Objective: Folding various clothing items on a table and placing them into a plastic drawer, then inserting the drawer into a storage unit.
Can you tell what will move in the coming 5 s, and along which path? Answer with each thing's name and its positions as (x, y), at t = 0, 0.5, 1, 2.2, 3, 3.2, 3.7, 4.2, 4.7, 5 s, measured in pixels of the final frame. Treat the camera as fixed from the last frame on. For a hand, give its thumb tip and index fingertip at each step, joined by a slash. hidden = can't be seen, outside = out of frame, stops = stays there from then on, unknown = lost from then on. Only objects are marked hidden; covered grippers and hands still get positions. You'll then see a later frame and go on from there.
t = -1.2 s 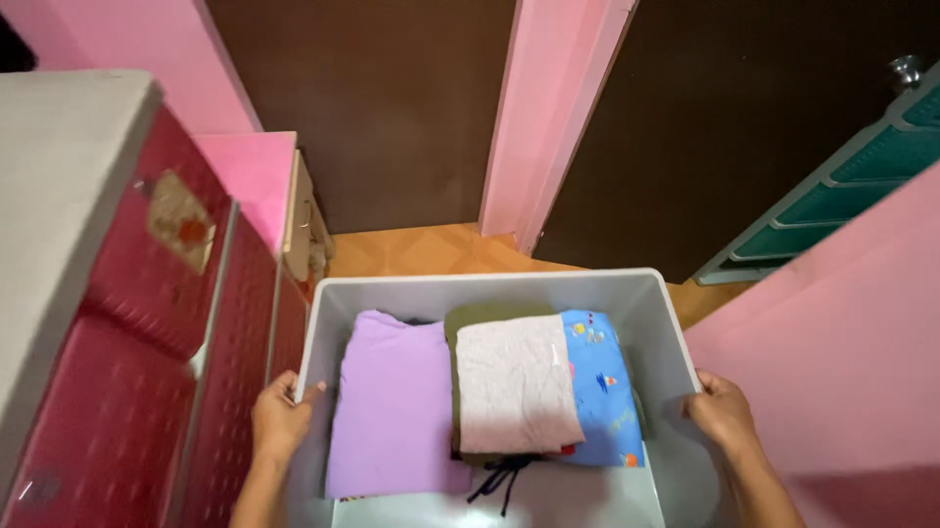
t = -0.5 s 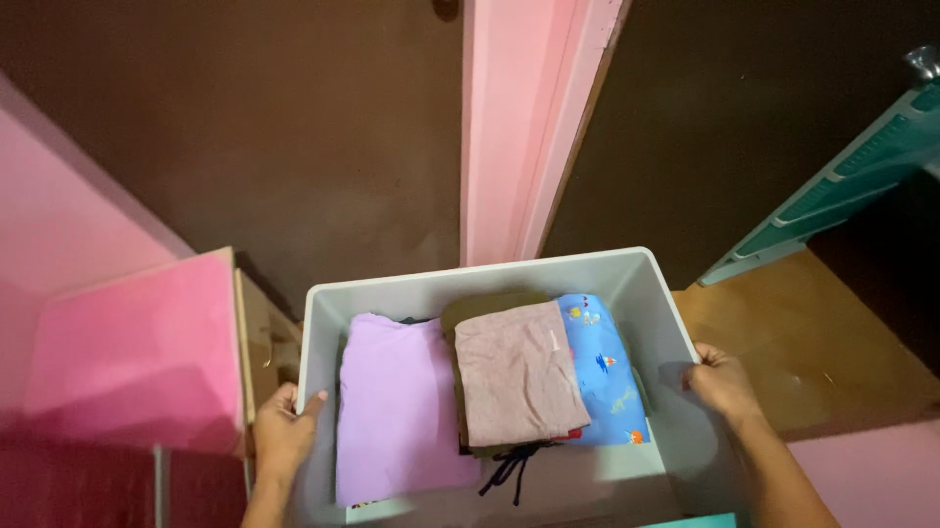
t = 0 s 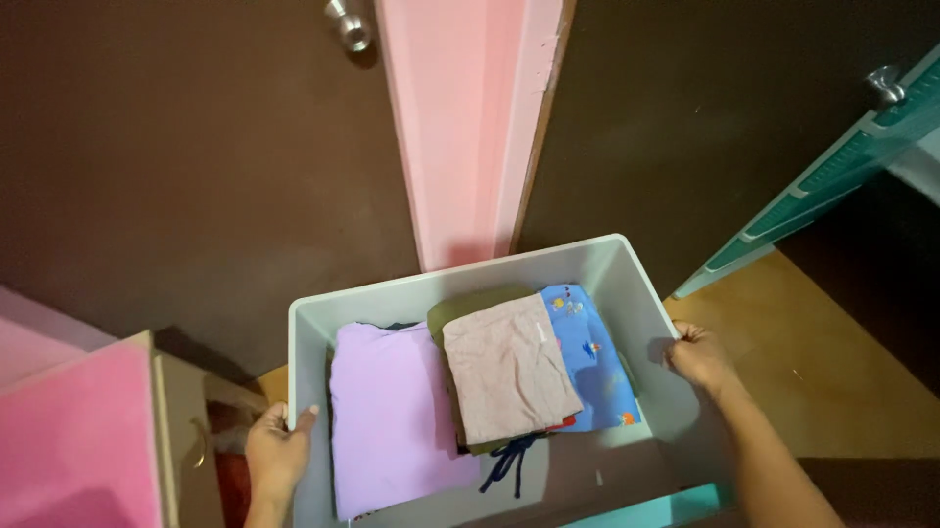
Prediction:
gray plastic drawer with teal front holding folded clothes: (492, 399) (498, 345) (486, 300) (557, 298) (567, 286) (564, 276) (568, 285) (571, 292) (545, 283) (536, 281)
left hand: (313, 411)/(309, 423) (332, 329)/(329, 337) (334, 303)/(333, 308) (409, 275)/(411, 265) (417, 252)/(419, 248) (411, 252)/(414, 249) (416, 276)/(417, 268) (415, 286)/(411, 284) (402, 283)/(398, 279) (391, 282)/(390, 281)
right hand: (667, 353)/(655, 348) (658, 329)/(651, 319) (649, 276)/(648, 268) (739, 319)/(743, 308) (756, 320)/(772, 312) (755, 299)/(768, 289) (759, 285)/(774, 274) (764, 278)/(777, 259) (726, 265)/(731, 264) (717, 264)/(720, 259)

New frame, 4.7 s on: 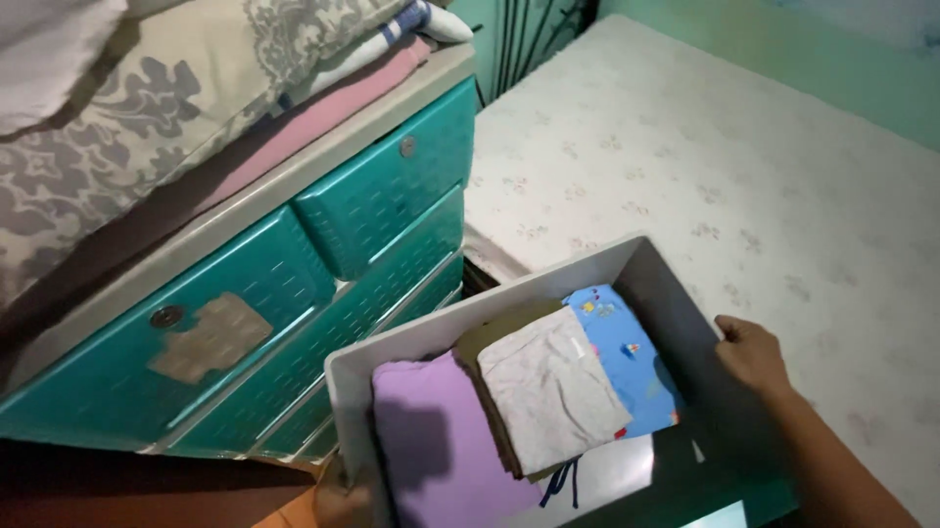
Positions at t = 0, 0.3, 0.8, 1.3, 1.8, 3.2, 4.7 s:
gray plastic drawer with teal front holding folded clothes: (551, 408) (543, 412) (506, 393) (509, 419) (496, 420) (485, 389) (453, 364)
left hand: (376, 453)/(368, 445) (366, 464)/(362, 458) (343, 475)/(342, 491) (353, 516)/outside outside (348, 512)/outside (368, 526)/outside
right hand: (723, 346)/(722, 339) (715, 346)/(710, 336) (665, 318)/(668, 314) (649, 318)/(639, 301) (608, 308)/(601, 300) (574, 253)/(568, 246) (589, 261)/(596, 251)

